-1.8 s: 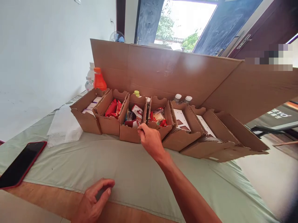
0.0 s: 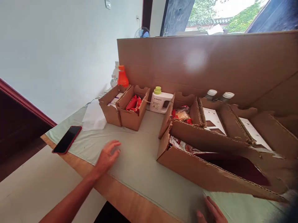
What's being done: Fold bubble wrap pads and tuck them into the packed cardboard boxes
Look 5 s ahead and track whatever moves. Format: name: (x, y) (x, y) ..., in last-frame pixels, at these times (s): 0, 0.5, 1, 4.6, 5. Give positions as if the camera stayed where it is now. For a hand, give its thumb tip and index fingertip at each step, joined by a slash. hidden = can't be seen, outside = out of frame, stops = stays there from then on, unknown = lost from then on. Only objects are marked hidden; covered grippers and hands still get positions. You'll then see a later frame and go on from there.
bubble wrap sheet: (95, 116) (94, 114) (101, 164) hidden (132, 184)
left hand: (117, 149)/(121, 144) (98, 120)/(100, 118) (118, 169)/(122, 169) (91, 116)/(90, 116) (101, 150)/(101, 137)

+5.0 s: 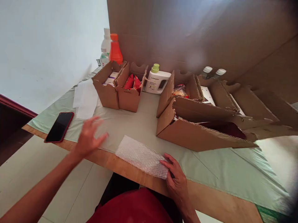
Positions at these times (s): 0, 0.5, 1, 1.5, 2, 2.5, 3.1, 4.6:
cardboard box with maroon snack pouch: (203, 127) (203, 127) (203, 127) (203, 127) (203, 127) (203, 127) (203, 127) (200, 135)
bubble wrap sheet: (142, 157) (144, 162) (139, 155) (141, 154) (142, 159) (141, 163) (137, 166) (193, 151)
left hand: (105, 133)/(103, 120) (139, 153)/(150, 155) (138, 175)/(145, 169) (136, 172)/(141, 161) (140, 175)/(146, 171) (142, 175)/(148, 169) (140, 170)/(135, 155) (173, 131)/(185, 133)
right hand: (169, 169)/(159, 161) (169, 194)/(162, 191) (157, 181)/(155, 174) (158, 185)/(153, 179) (159, 179)/(153, 173) (160, 178)/(155, 173) (154, 171)/(150, 167) (223, 135)/(220, 141)

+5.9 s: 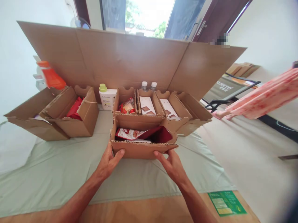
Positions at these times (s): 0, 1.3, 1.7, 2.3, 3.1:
cardboard box with maroon snack pouch: (142, 139) (137, 148) (106, 165) (92, 150) (96, 136)
left hand: (122, 147)/(120, 137) (91, 193)/(88, 165) (87, 213)/(60, 193) (87, 213)/(67, 194) (95, 192)/(82, 171)
right hand: (156, 150)/(158, 149) (154, 180)/(154, 167) (121, 161)/(119, 147) (107, 135)/(105, 120) (109, 135)/(107, 122)

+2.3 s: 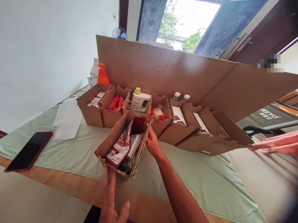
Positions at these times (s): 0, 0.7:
cardboard box with maroon snack pouch: (125, 144) (130, 132)
left hand: (121, 194)/(112, 172) (127, 179)/(122, 159)

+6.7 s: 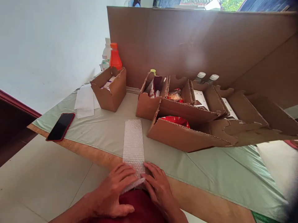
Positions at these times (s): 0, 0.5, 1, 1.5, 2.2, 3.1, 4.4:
cardboard box with red snack packets: (186, 127) (186, 127) (186, 127) (186, 127) (186, 127) (186, 127) (193, 125)
bubble wrap sheet: (134, 152) (134, 147) (133, 149) (133, 150) (133, 157) (134, 169) (196, 140)
left hand: (129, 204)/(140, 181) (124, 165)/(125, 152) (125, 175)/(129, 166) (125, 170)/(129, 162) (125, 165)/(129, 158) (136, 169)/(138, 163) (163, 133)/(176, 126)
right hand: (148, 179)/(141, 177) (150, 180)/(148, 171) (139, 170)/(132, 170) (139, 172)/(134, 168) (142, 172)/(138, 164) (144, 177)/(143, 161) (199, 126)/(199, 126)

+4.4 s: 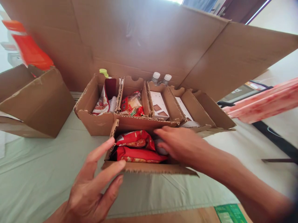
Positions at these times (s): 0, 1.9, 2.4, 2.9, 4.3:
cardboard box with red snack packets: (149, 149) (217, 132) (73, 181) (79, 172) (61, 103)
bubble wrap sheet: (161, 147) hidden (114, 165) (114, 165) hidden

